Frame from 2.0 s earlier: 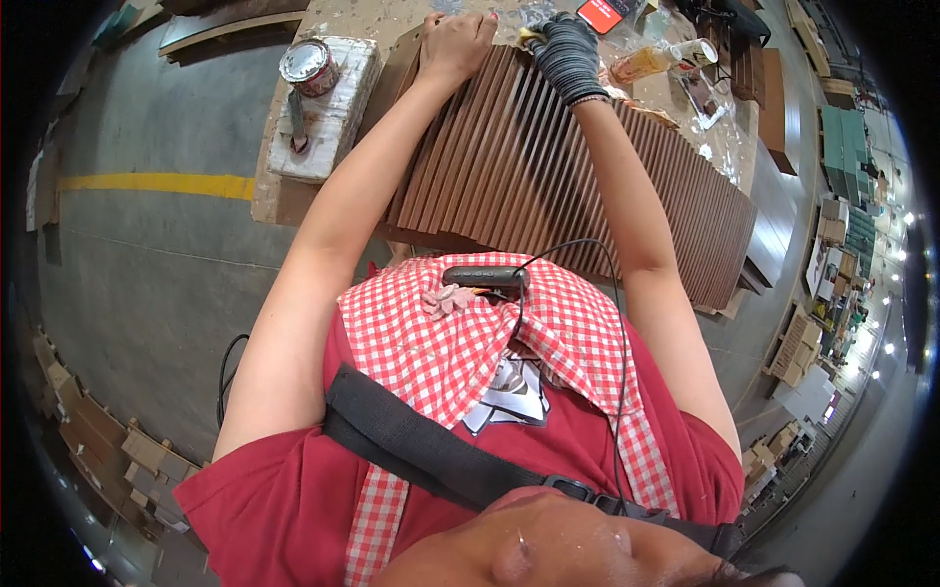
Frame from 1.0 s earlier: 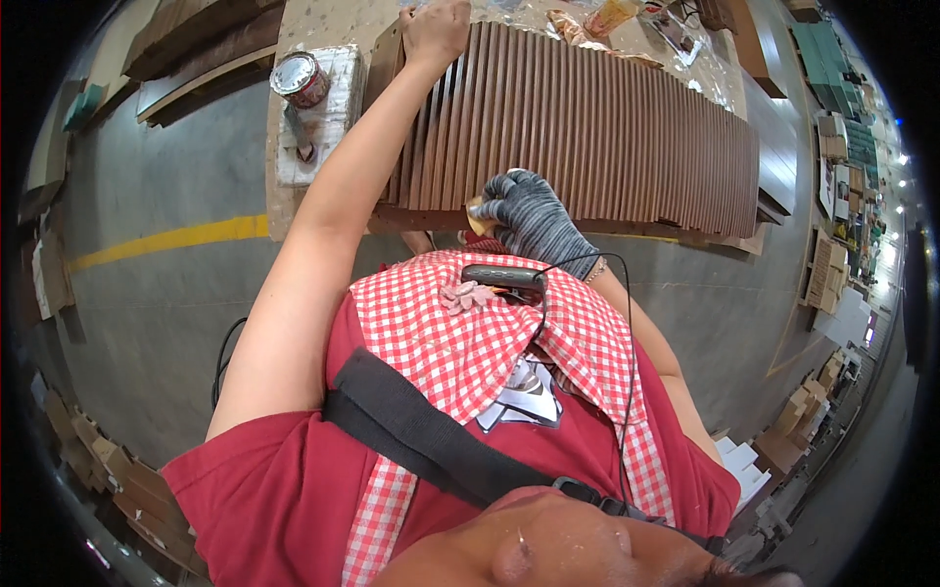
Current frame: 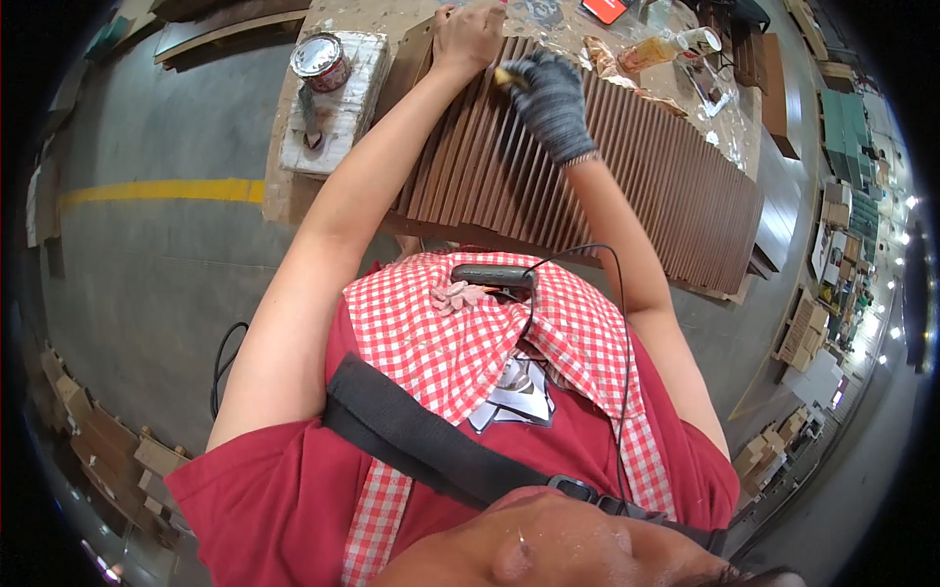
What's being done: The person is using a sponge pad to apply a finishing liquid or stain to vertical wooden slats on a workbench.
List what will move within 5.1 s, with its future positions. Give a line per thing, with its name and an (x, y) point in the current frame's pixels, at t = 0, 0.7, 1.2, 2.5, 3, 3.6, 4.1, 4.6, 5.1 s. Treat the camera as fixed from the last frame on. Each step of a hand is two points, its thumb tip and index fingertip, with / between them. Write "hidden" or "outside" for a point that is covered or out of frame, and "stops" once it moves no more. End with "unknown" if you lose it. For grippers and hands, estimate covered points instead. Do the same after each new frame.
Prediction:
yellow sponge pad: (504, 76) (502, 27) (506, 29) (514, 140) (509, 211) (510, 193) (535, 95) (551, 19) (523, 40)
left hand: (493, 23)/(492, 16) (480, 7)/(474, 1) (413, 62)/(450, 52) (343, 150)/(318, 111) (345, 156)/(320, 118) (355, 158)/(328, 122) (356, 164)/(325, 128) (338, 175)/(304, 139) (331, 177)/(298, 139)
right hand: (509, 88)/(511, 73) (510, 27)/(523, 22) (507, 33)/(520, 32) (525, 156)/(522, 135) (517, 230)/(511, 204) (511, 204)/(513, 181) (533, 101)/(539, 89) (547, 24)/(556, 12) (521, 53)/(530, 37)

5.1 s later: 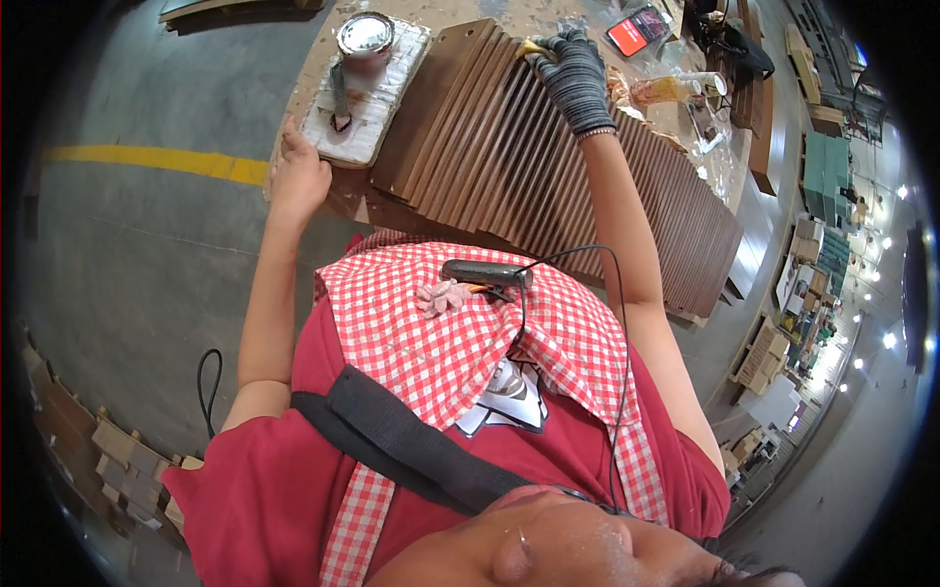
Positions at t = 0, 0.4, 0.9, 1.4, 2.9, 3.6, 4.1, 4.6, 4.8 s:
yellow sponge pad: (530, 48) (491, 130) (455, 234) (451, 205) (501, 45) (428, 219) (455, 110) outside (481, 21)
right hand: (526, 61)/(538, 46) (498, 146)/(499, 123) (461, 238)/(457, 217) (458, 222)/(451, 193) (502, 58)/(507, 40) (436, 226)/(422, 202) (467, 118)/(458, 98) (506, 6)/outside (484, 31)/(483, 12)

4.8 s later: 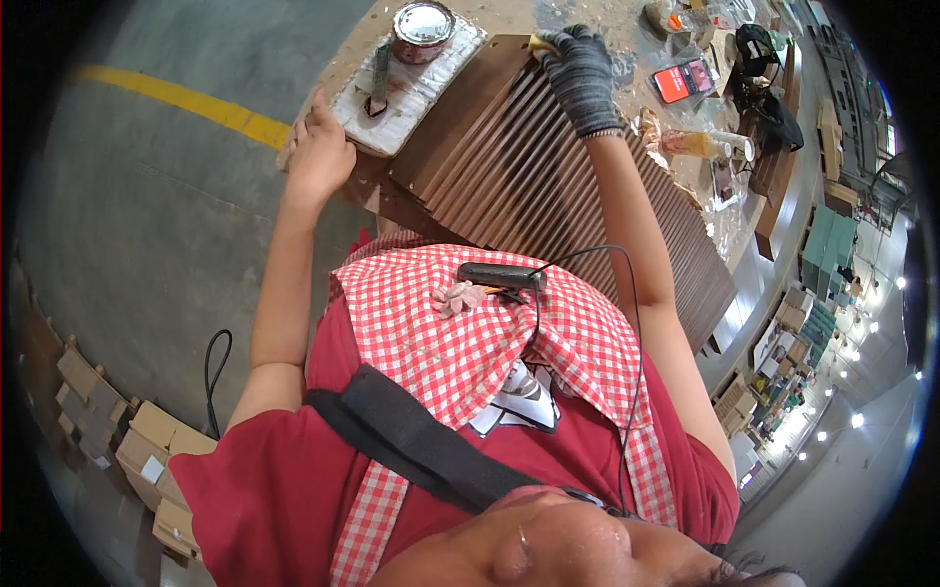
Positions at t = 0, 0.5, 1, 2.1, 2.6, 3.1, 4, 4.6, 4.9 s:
yellow sponge pad: (538, 44) (479, 127) (425, 210) (441, 223) (559, 76) (440, 215) (510, 190) (571, 88) (552, 138)
left hand: (339, 141)/(316, 92) (346, 140)/(325, 91) (349, 138)/(328, 89) (341, 144)/(318, 93) (341, 143)/(318, 92) (356, 134)/(334, 84) (356, 130)/(335, 84) stops
right hand: (538, 54)/(541, 36) (481, 147)/(483, 115) (437, 223)/(418, 203) (459, 232)/(443, 219) (561, 91)/(560, 69) (455, 234)/(439, 214) (504, 207)/(515, 178) (566, 94)/(577, 83) (545, 143)/(557, 126)

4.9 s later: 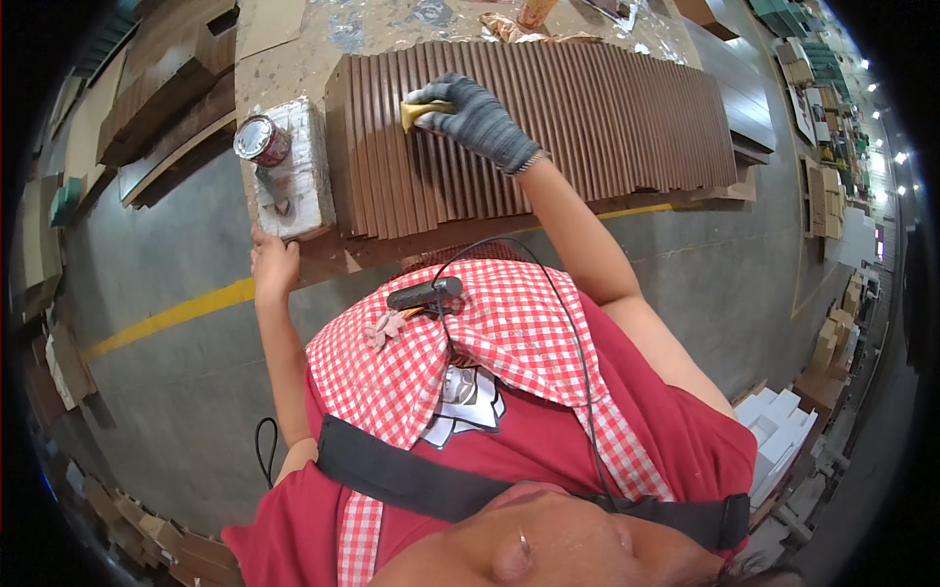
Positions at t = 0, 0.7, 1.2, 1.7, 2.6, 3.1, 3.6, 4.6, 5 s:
yellow sponge pad: (419, 113) (616, 137) (598, 139) (580, 161) (492, 36) outside outside (440, 7) (440, 7)
white foam block carrying a can and scraper: (288, 170) (288, 170) (288, 170) (288, 170) (288, 170) (288, 170) (288, 170) (279, 188) (267, 191)
left hand: (289, 245)/(253, 226) (276, 256)/(247, 252) (268, 255)/(249, 249) (286, 253)/(260, 247) (283, 257)/(260, 239) (272, 268)/(253, 254) (289, 257)/(269, 250) (344, 217)/(267, 229) (332, 218)/(260, 230)
right hand: (416, 122)/(414, 101) (621, 145)/(618, 130) (609, 152)/(610, 136) (605, 172)/(599, 146) (501, 41)/(494, 31) outside outside (431, 41)/(440, 30) (425, 45)/(434, 35)

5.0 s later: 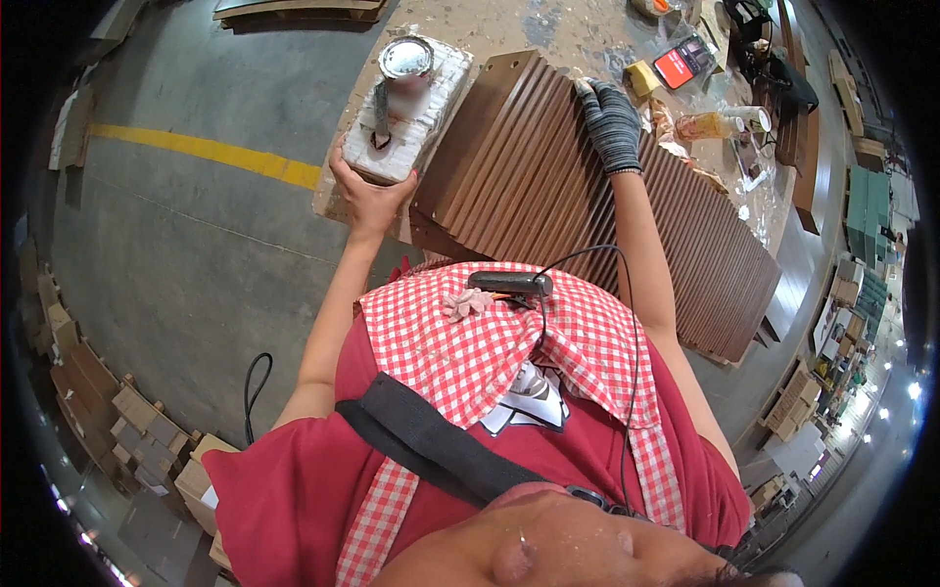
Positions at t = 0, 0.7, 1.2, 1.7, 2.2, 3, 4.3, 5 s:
left hand: (413, 172)/(344, 139) (441, 244)/(388, 208) (490, 229)/(435, 165) (453, 214)/(408, 167) (470, 186)/(422, 135) (473, 202)/(424, 140) (475, 199)/(428, 135) (457, 180)/(416, 126)
right hand: (580, 87)/(588, 83) (552, 97)/(565, 71) (541, 96)/(553, 73) (493, 75)/(516, 49) (533, 64)/(546, 42) (612, 111)/(610, 95) stops

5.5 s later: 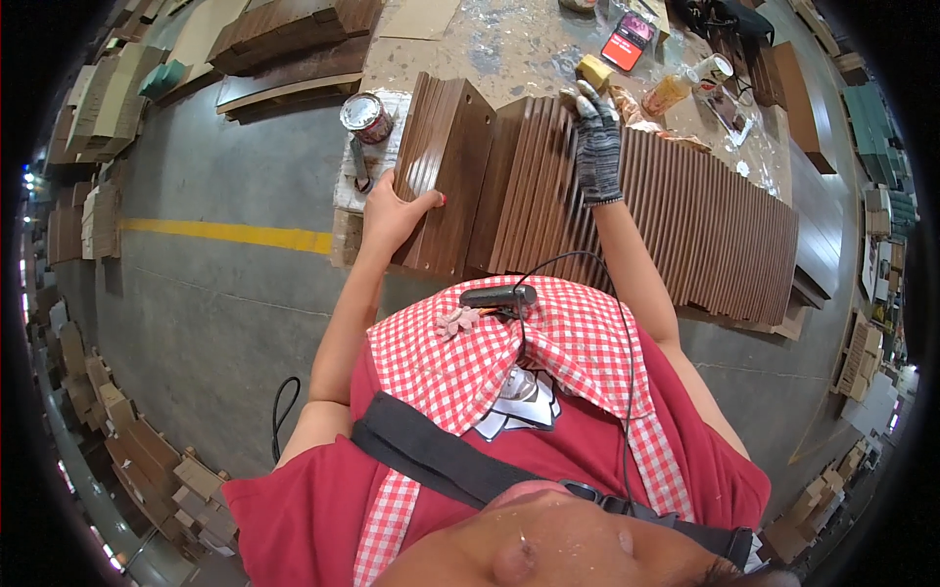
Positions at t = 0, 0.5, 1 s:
bunch of brown wooden panels: (441, 169) (465, 151) (483, 151)
left hand: (438, 198)/(408, 180) (423, 169)/(440, 161) (501, 241)/(443, 165)
right hand: (583, 102)/(578, 87) (495, 140)/(483, 133) (472, 150)/(499, 130)

